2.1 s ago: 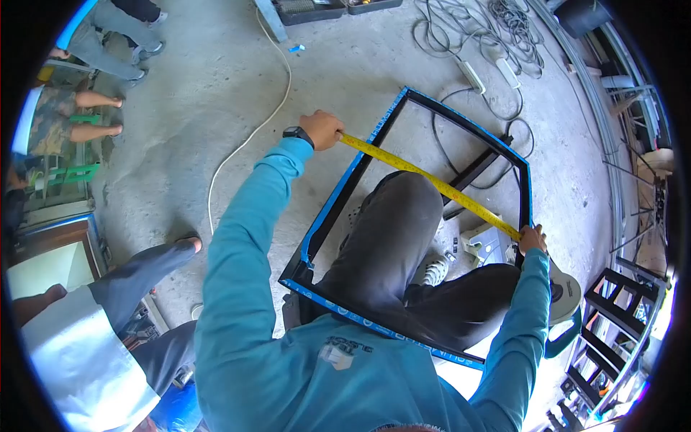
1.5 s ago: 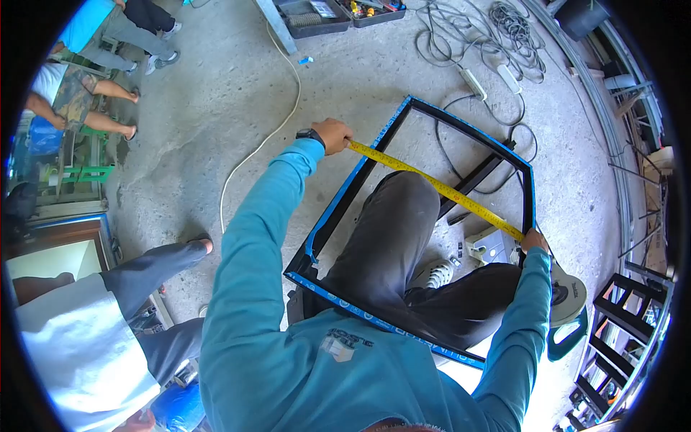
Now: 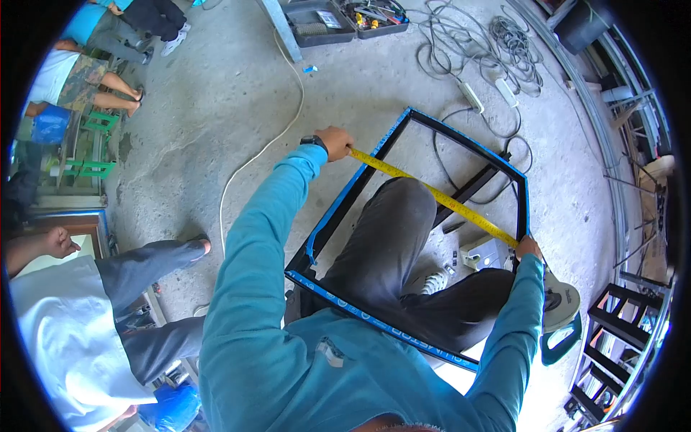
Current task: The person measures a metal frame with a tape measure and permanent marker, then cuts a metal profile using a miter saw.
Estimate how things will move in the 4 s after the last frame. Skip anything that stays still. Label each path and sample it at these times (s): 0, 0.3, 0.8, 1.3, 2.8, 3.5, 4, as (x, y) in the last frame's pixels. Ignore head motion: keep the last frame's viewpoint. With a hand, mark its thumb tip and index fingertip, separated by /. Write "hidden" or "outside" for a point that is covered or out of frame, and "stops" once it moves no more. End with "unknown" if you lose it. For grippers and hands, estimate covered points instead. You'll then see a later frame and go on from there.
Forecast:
black metal frame with blue film: (413, 238) (426, 221) (429, 219) (435, 244) (445, 244) (454, 185) (346, 44)
yellow tape measure: (341, 147) (354, 150) (346, 143) (337, 149) (368, 149) (297, 158) (169, 95)
left hand: (349, 152)/(351, 150) (356, 158)/(357, 154) (348, 147)/(349, 143) (343, 147)/(341, 147) (364, 151)/(360, 148) (312, 134)/(321, 135) (169, 65)/(181, 57)
right hand: (518, 246)/(524, 241) (530, 235)/(541, 240) (526, 240)/(529, 240) (514, 252)/(514, 238) (513, 230)/(517, 224) (584, 222)/(579, 230) (578, 47)/(575, 43)

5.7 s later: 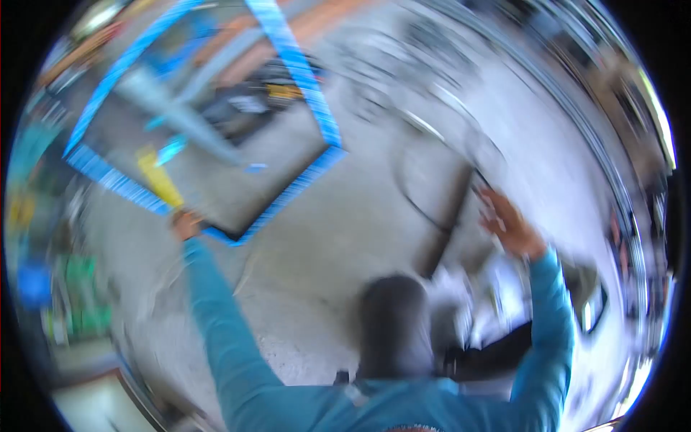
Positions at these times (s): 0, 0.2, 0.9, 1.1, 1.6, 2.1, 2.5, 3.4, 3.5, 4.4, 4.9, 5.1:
black metal frame with blue film: (205, 113) (229, 143) (234, 130) stops
yellow tape measure: (184, 219) (199, 227) (511, 267) (518, 289) (498, 273) (495, 294) (493, 321) (534, 314) (534, 312) (525, 307) stops
black permanent marker: (454, 261) (454, 261) (454, 261) (454, 261) (454, 261) (456, 260) (457, 259) (418, 190) (421, 191) (472, 233) (506, 258) (510, 268)
long black metal profile: (578, 365) (578, 365) (578, 365) (579, 351) (553, 307) (523, 293) stops
left hand: (194, 213)/(191, 212) (208, 214)/(208, 215) (532, 258)/(523, 236) (523, 296)/(524, 264) (498, 286)/(502, 255) (499, 278)/(490, 274) (453, 266)/(452, 256) (428, 192)/(424, 192) (430, 194)/(425, 193) (472, 238)/(473, 233) (508, 267)/(510, 261) (511, 283)/(517, 270)
right hand: (483, 224)/(481, 192) (588, 297)/(592, 272) (520, 332)/(524, 330) (530, 321)/(538, 314) (513, 290)/(515, 282) (505, 292)/(491, 278) (493, 325)/(492, 314) (518, 322)/(527, 311) (520, 319)/(528, 308) (519, 306)/(522, 296) (514, 304)/(519, 291) (512, 304)/(518, 290)

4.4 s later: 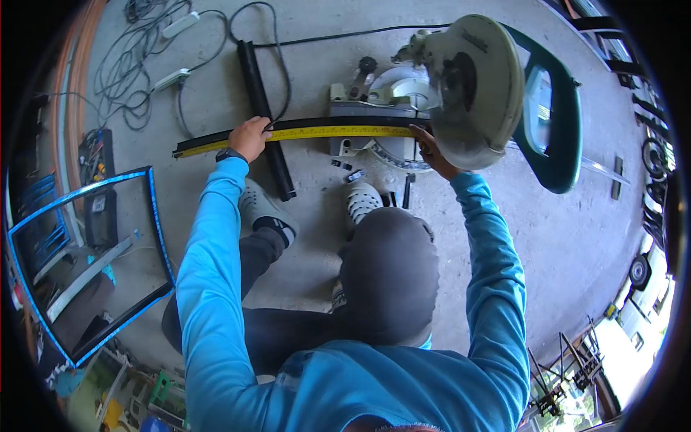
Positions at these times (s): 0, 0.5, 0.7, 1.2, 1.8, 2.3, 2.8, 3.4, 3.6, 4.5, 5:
yellow tape measure: (426, 146) (420, 144) (420, 145) (420, 150) (418, 149) (417, 149) (418, 150) (392, 179) (405, 193) hidden hidden
black permanent marker: (267, 127) (321, 119) (335, 128) (335, 118) (338, 113) (338, 113) (341, 113) (298, 189) (320, 180) (331, 168) (331, 168)
left hand: (271, 132)/(270, 125) (327, 130)/(332, 115) (346, 149)/(353, 119) (353, 119)/(353, 123) (357, 120)/(353, 126) (357, 121)/(354, 126) (357, 120)/(352, 120) (308, 198)/(303, 200) (312, 188)/(313, 178) (349, 122)/(331, 87) (349, 121)/(334, 93)
right hand: (419, 148)/(412, 132) (415, 146)/(402, 128) (413, 147)/(401, 129) (414, 155)/(402, 135) (414, 158)/(401, 135) (414, 157)/(401, 134) (413, 158)/(401, 134) (391, 192)/(388, 156) (399, 206)/(409, 175) (604, 146)/(620, 131) (535, 135)/(541, 126)

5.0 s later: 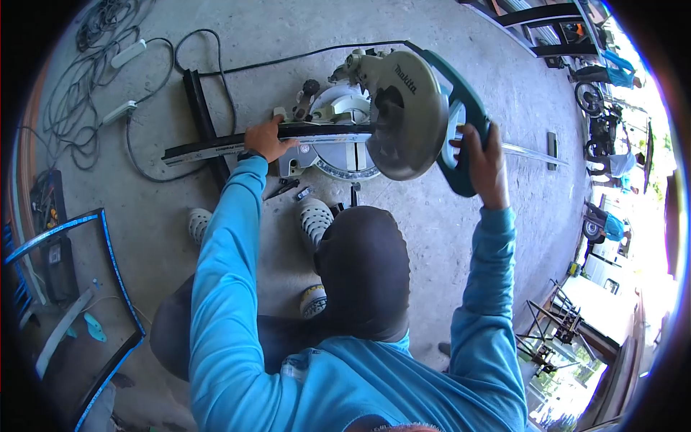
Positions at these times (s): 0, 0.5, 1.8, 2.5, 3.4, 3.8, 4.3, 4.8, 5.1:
long black metal profile: (362, 133) (347, 132) (336, 127) (343, 127) stops
right hand: (467, 129)/(471, 120) (485, 134)/(445, 132) unknown

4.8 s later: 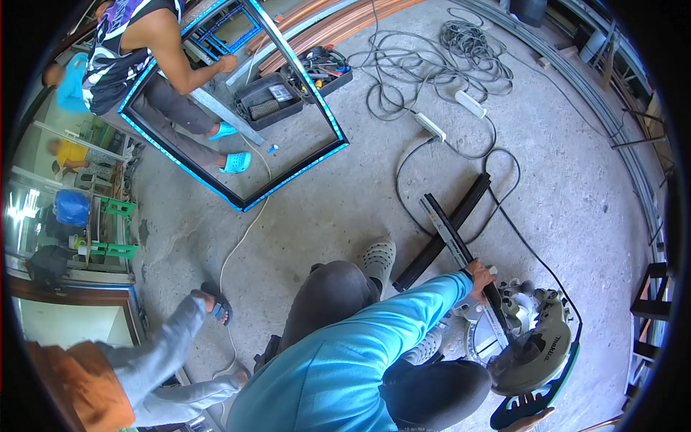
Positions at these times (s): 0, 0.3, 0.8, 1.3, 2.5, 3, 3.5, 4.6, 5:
long black metal profile: (498, 320) (498, 320) (501, 329) (504, 332) (505, 331) (504, 330) (505, 329) (542, 410) (544, 405)
left hand: (480, 303)/(490, 278) (481, 301)/(490, 279) (484, 301)/(494, 274) (486, 301)/(495, 275) (485, 300)/(495, 275) (486, 299)/(497, 274) (486, 299)/(497, 274) (491, 298)/(501, 276) (492, 297)/(504, 274)

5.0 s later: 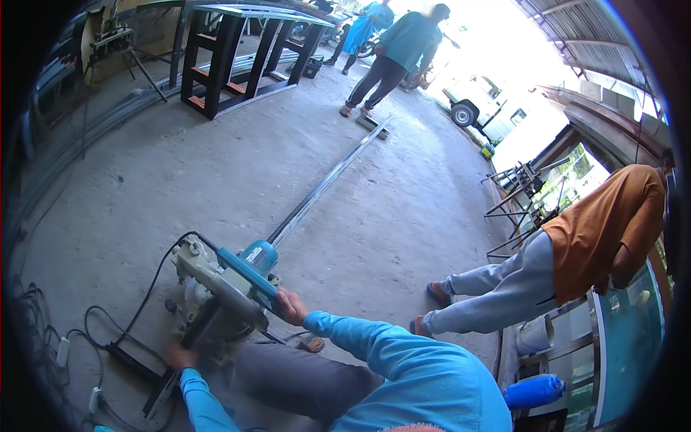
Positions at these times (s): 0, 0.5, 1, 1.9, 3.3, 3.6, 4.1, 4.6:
long black metal profile: (287, 225) (310, 215) stops
short cut metal profile piece: hidden (198, 349) (180, 367) outside (252, 416) (249, 410) (246, 399) (246, 383)
Makita miter saw: (227, 286) (218, 267) (207, 258) stops
left hand: (201, 344)/(178, 336) (208, 366)/(185, 354) (189, 398)/(170, 382) outside (248, 424)/(239, 426) (252, 427)/(242, 430) (249, 424)/(236, 421) (246, 423)/(236, 428)
right hand: (279, 291)/(276, 298) (228, 188)/(231, 183) (248, 308)/(257, 262) outside/(229, 426) (262, 409)/(213, 381) (272, 409)/(216, 382) (305, 383)/(213, 385) (255, 378)/(218, 380)

